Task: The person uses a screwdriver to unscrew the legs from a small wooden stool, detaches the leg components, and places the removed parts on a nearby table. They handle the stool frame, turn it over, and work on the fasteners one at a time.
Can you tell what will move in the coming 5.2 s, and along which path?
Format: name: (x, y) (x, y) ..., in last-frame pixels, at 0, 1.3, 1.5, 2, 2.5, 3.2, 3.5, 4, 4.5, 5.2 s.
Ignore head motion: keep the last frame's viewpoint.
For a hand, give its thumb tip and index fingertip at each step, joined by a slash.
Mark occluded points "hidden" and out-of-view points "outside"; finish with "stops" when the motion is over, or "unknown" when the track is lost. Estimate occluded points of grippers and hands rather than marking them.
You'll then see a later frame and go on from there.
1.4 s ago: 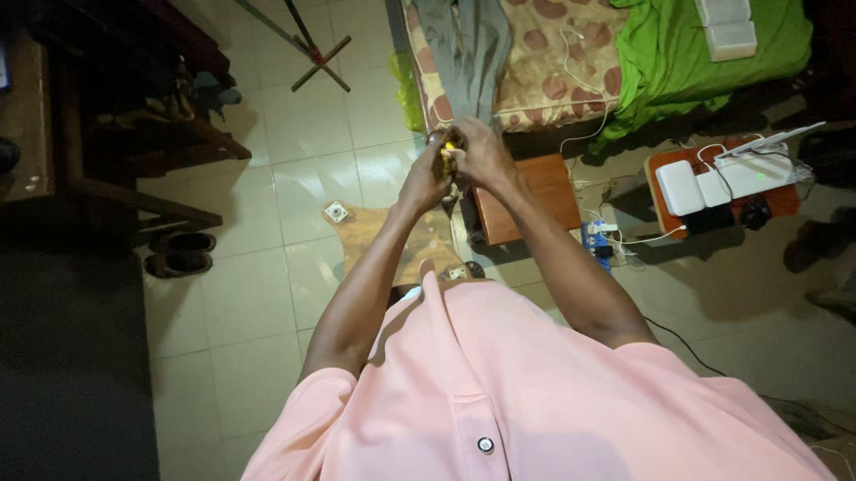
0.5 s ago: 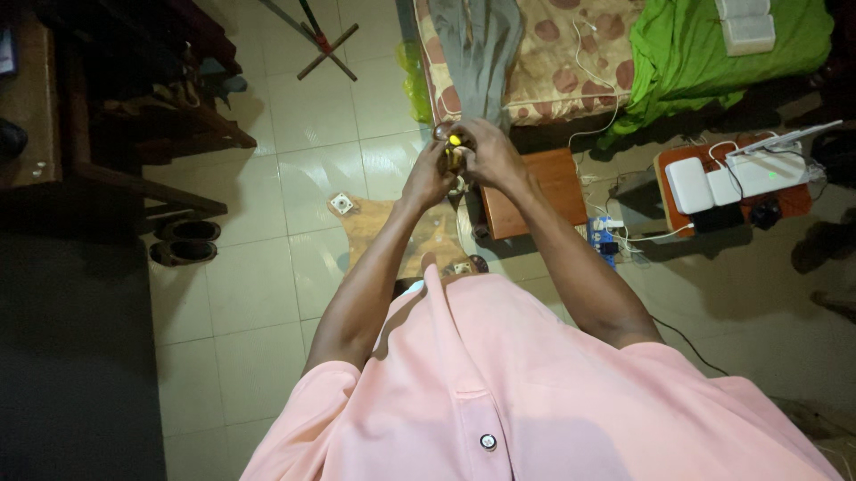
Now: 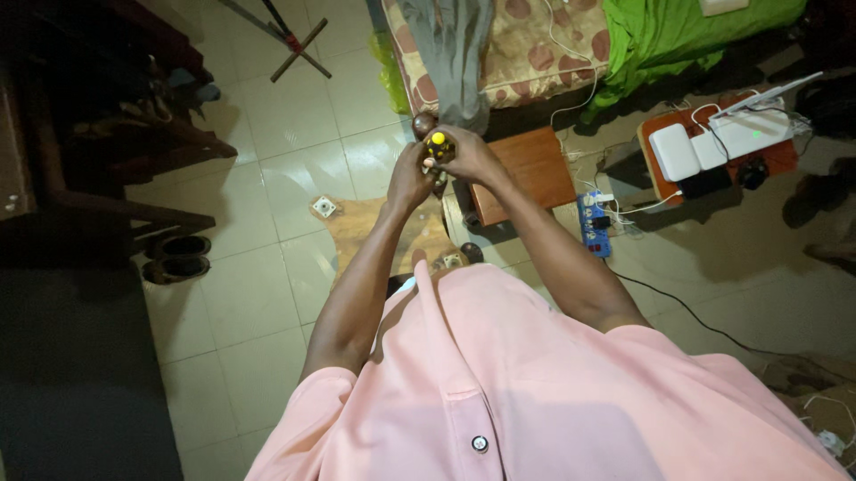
yellow and black screwdriver: (439, 144) (495, 129) (492, 127) (440, 147) (432, 157) (421, 167) stops
silver metal stool leg: (436, 180) (412, 174) (403, 177) (408, 180) (405, 180) (411, 176) (416, 179) (424, 183) (425, 178) (433, 176)
translucent gold leg cap: hidden (415, 166) (406, 171) (409, 173) (406, 174) (412, 170) (418, 171) (426, 172) (427, 173) (436, 171)
left hand: (433, 167)/(431, 144) (416, 184)/(413, 162) (410, 183)/(399, 177) (417, 187)/(405, 180) (415, 186)/(405, 179) (414, 188)/(409, 174) (430, 185)/(426, 164) (419, 178)/(426, 175) (423, 173)/(416, 167) (444, 181)/(446, 153)
right hand: (429, 166)/(431, 140) (481, 135)/(481, 130) (474, 135)/(474, 136) (423, 156)/(432, 165) (416, 161)/(437, 170) (424, 149)/(426, 164) (427, 161)/(420, 172) (428, 171)/(422, 173) (439, 155)/(427, 165) (447, 156)/(432, 161)

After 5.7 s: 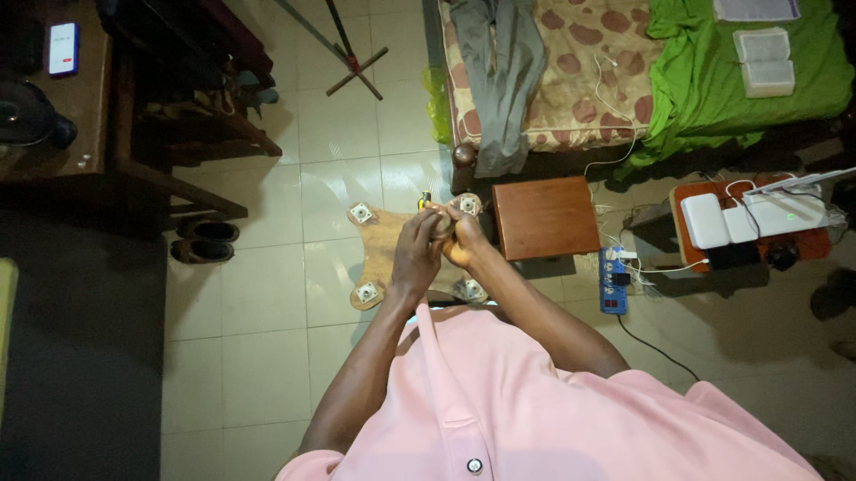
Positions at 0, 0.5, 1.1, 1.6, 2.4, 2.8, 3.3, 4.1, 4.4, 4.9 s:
silver metal stool leg: (440, 227) (438, 227) (403, 231) (389, 264) (324, 378) (280, 437) (151, 389) (81, 343) (55, 313) (56, 247)
translucent gold leg cap: (443, 222) (441, 223) hidden hidden hidden (289, 391) (180, 355) (114, 319) (77, 297) (74, 229)
left hand: (443, 237)/(438, 213) (446, 242)/(441, 211) (420, 227)/(407, 218) (400, 256)/(399, 252) (333, 357)/(336, 349) (288, 413)/(292, 402) (185, 367)/(177, 354) (126, 325)/(124, 319) (108, 301)/(97, 298) (65, 238)/(77, 227)
right hand: (447, 202)/(432, 203) (456, 201)/(433, 206) (443, 217)/(436, 222) (411, 257)/(410, 262) (342, 374)/(342, 369) (302, 373)/(310, 375) (207, 333)/(211, 338) (132, 326)/(136, 309) (99, 307)/(101, 281) (82, 240)/(108, 232)

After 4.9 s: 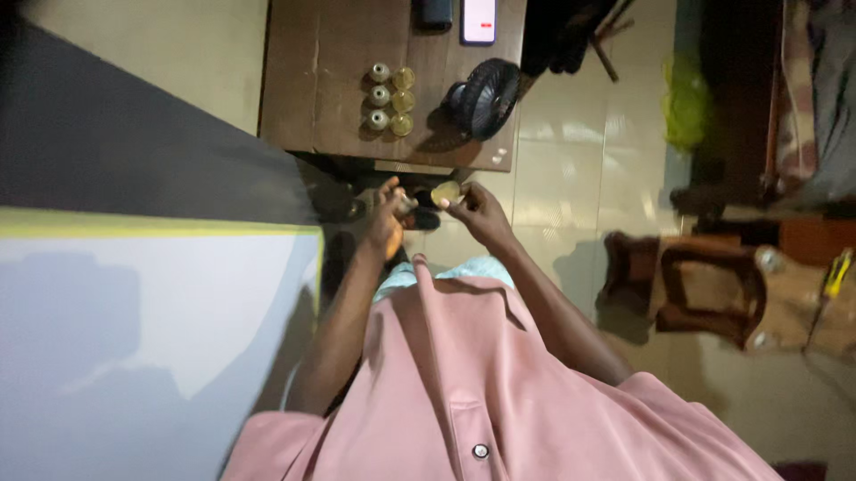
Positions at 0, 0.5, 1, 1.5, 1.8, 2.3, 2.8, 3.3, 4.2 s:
silver metal stool leg: (403, 204) (390, 146) (387, 141) (387, 144) (388, 146) (420, 155) stops
translucent gold leg cap: (447, 194) (437, 176) (409, 141) (410, 145) (411, 146) (435, 157) stops
left hand: (396, 195)/(395, 184) (395, 154)/(387, 135) (389, 159)/(378, 129) (389, 160)/(380, 139) (391, 163)/(377, 138) (436, 189)/(428, 191) (442, 193)/(431, 187) (419, 164)/(413, 155) (401, 157)/(404, 144)
right hand: (444, 205)/(454, 199) (434, 186)/(448, 172) (409, 156)/(422, 153) (407, 157)/(432, 125) (411, 159)/(422, 139) (437, 188)/(435, 177) (440, 204)/(445, 160) (437, 191)/(445, 156) (443, 205)/(453, 180)

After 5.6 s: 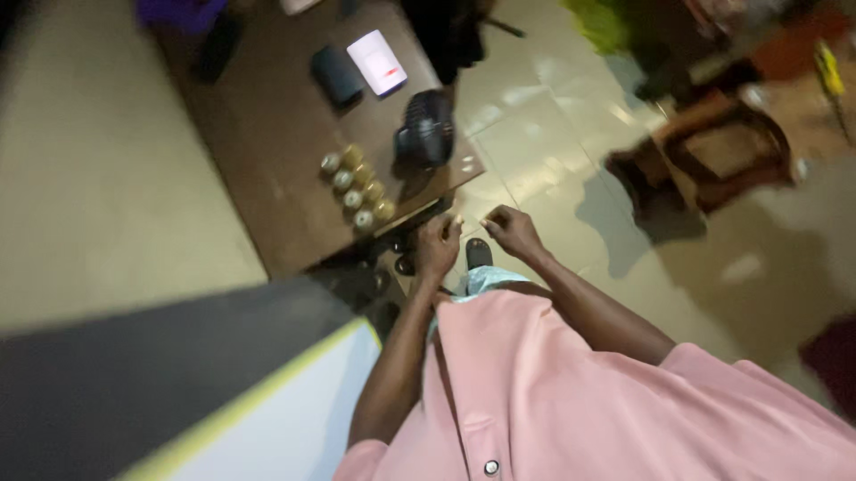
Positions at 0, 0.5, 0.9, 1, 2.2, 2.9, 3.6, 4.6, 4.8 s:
yellow and black screwdriver: (832, 80) (832, 80) (832, 80) (832, 80) (807, 146) (842, 124) (804, 129) (824, 131) (839, 129)
left hand: (456, 219)/(454, 219) (588, 240)/(581, 238) (658, 238)/(644, 241) (668, 236)/(654, 238) (749, 174)/(736, 177) (823, 175)/(811, 180) (796, 163)/(778, 162) (796, 151)/(770, 153) (804, 147)/(787, 153)
right hand: (482, 221)/(488, 221) (598, 248)/(595, 248) (644, 248)/(636, 248) (661, 245)/(652, 245) (767, 163)/(786, 150) (804, 138)/(802, 136) (765, 153)/(770, 147) (775, 156)/(760, 162) (770, 158)/(756, 161)

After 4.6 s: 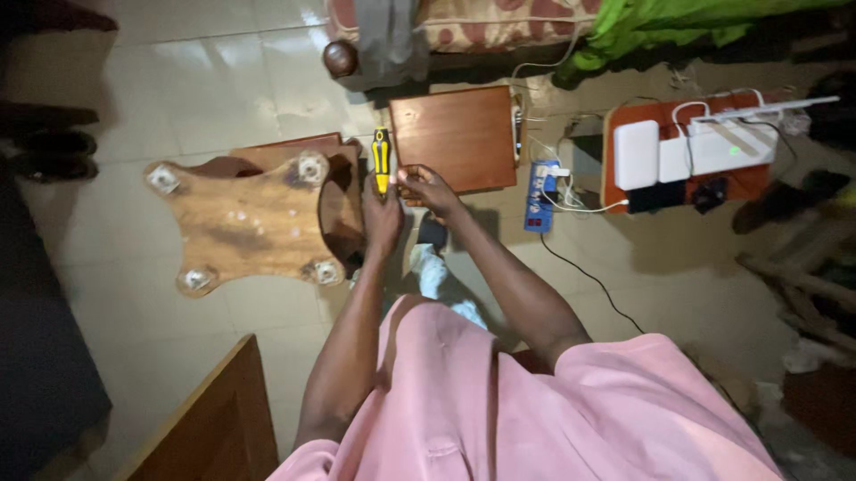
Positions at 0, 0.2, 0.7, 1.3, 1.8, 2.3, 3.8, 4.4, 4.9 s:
yellow and black screwdriver: (381, 168) (389, 171) (389, 161) (439, 164) (480, 128) (475, 127) (426, 136) stops
wooden stool with bare metal mounting plates: (251, 224) (251, 224) (251, 224) (251, 224) (251, 224) (251, 224) (287, 254) (397, 221) (407, 201)
reddish wooden stool with metal feet: (288, 151) (288, 151) (288, 151) (288, 151) (288, 151) (288, 151) (288, 151) (288, 151) (324, 183)
left hand: (391, 179)/(381, 172) (394, 178)/(394, 177) (397, 172)/(392, 172) (436, 191)/(425, 175) (442, 194)/(430, 179) (442, 195)/(433, 185) (233, 250)/(236, 243) (328, 220)/(318, 216) (321, 219)/(320, 221)
right hand: (402, 175)/(399, 176) (403, 175)/(399, 172) (412, 181)/(409, 183) (428, 178)/(424, 175) (463, 138)/(482, 132) (460, 138)/(485, 128) (368, 242)/(368, 230) (444, 244)/(444, 233) (453, 233)/(449, 237)

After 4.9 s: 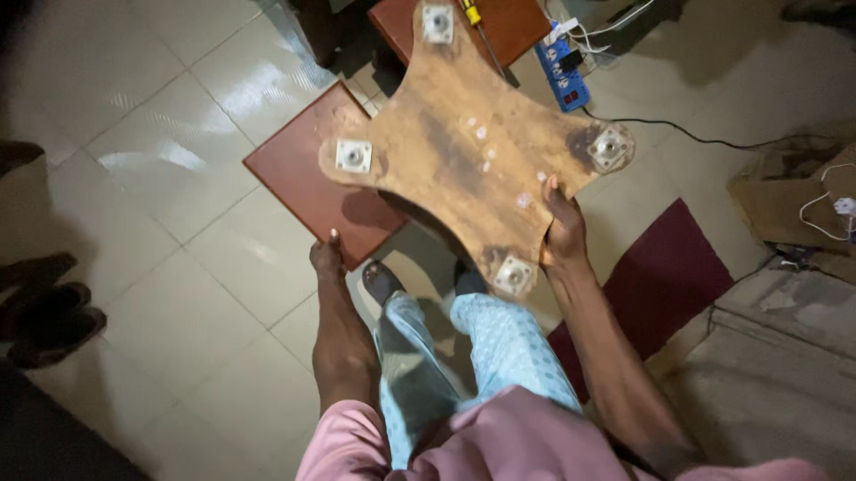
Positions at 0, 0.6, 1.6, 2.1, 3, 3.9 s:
wooden stool with bare metal mounting plates: (479, 150) (461, 175) (369, 130) (371, 135) (292, 157) (292, 157)
reddish wooden stool with metal feet: (325, 174) (302, 283) (198, 275) (164, 259) outside outside
left hand: (335, 225)/(334, 228) (305, 255)/(300, 274) (257, 316)/(248, 330) (236, 312)/(223, 324) (303, 339)/(271, 348) (314, 369)/(286, 354)
right hand: (555, 179)/(546, 187) (522, 206)/(508, 181) (404, 133)/(393, 136) (403, 150)/(411, 152) (231, 239)/(226, 197) (280, 209)/(299, 166)

